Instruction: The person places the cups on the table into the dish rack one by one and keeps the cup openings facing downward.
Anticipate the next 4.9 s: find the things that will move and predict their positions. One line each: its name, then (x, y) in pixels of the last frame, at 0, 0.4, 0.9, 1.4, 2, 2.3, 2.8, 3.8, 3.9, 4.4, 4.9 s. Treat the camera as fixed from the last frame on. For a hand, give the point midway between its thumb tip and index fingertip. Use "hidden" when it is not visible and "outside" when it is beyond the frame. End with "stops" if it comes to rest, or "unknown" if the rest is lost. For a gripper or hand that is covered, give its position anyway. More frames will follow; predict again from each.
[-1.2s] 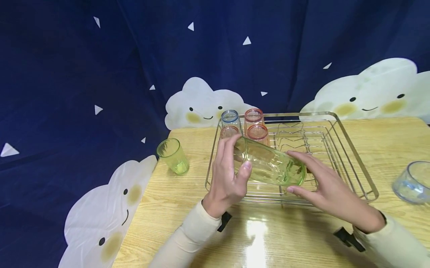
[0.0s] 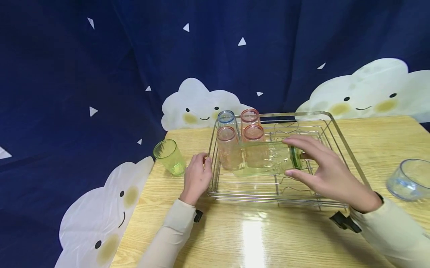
tall green plastic cup: (267, 159) (254, 161) (238, 165) (230, 168) stops
left hand: (210, 156) (209, 158) (209, 159) (209, 159) (210, 158) (209, 158) (209, 158) (210, 159) (210, 159) (210, 161) (198, 154)
right hand: (287, 156) (268, 156) (243, 158) (231, 162) (225, 168) (224, 166) (224, 165) (274, 158) (286, 157) (333, 156) (347, 154)

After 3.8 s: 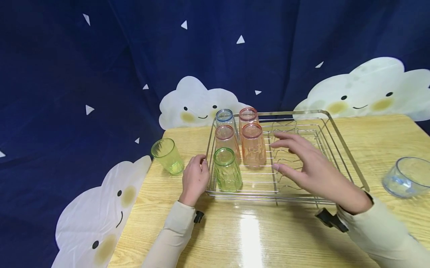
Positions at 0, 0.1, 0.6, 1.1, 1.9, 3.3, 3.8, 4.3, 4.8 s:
tall green plastic cup: (168, 156) (168, 156) (168, 156) (168, 156) (168, 156) (172, 158) (176, 153) (174, 142) (191, 142)
left hand: (208, 158) (208, 158) (208, 160) (196, 153) (165, 138) (174, 143) (174, 139) (164, 129) (174, 130)
right hand: (273, 156) (285, 156) (331, 154) (345, 153) (348, 154) (348, 154) (348, 154) stops

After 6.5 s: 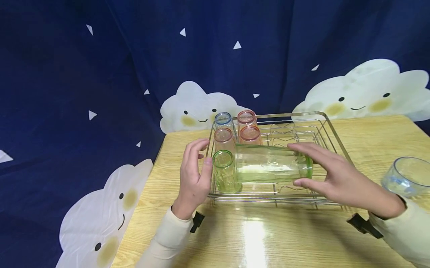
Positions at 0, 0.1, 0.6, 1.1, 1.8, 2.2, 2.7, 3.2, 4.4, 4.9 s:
tall green plastic cup: (273, 165) (275, 163) (276, 158) (265, 159) (260, 167) (257, 171) stops
left hand: (213, 148) (207, 150) (206, 159) stops
right hand: (292, 165) (294, 163) (291, 155) (269, 152) (260, 156) (255, 160) (249, 160) (249, 157) (310, 152) (337, 159)

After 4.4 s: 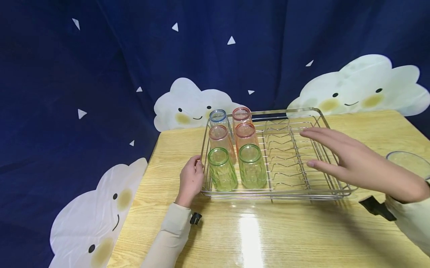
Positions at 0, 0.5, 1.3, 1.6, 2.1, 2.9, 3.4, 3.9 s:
clear blue plastic cup: (407, 165) (407, 165) (407, 165) (407, 165) (407, 165) (399, 171) (400, 171) (398, 168)
right hand: (305, 149) (331, 155) (348, 163) (353, 162) (395, 141) (400, 150) stops

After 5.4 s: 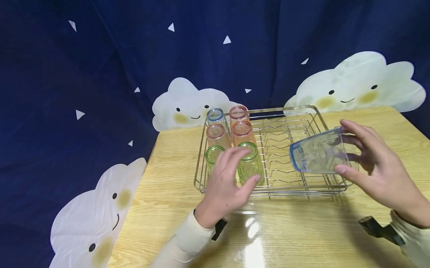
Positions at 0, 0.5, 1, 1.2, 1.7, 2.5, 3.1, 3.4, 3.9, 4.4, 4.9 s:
clear blue plastic cup: (320, 153) (300, 168) (288, 164) (277, 156) (275, 132) (306, 119) (309, 121) (311, 126) (310, 134) (311, 135) (304, 127)
left hand: (257, 163) (286, 173) (275, 168) (266, 159) (269, 132) (309, 110) (311, 118) (314, 120) (312, 124) (314, 125) (312, 131)
right hand: (340, 145) (315, 160) (322, 154) (333, 150) (338, 154) stops

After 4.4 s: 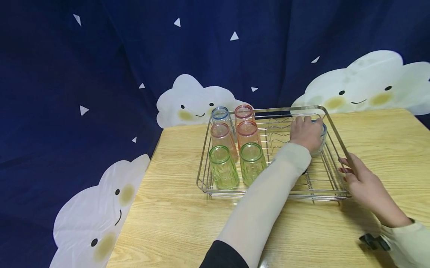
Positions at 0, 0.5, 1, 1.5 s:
clear blue plastic cup: (320, 138) (314, 130) stops
left hand: (322, 127) (320, 132) (336, 134) unknown

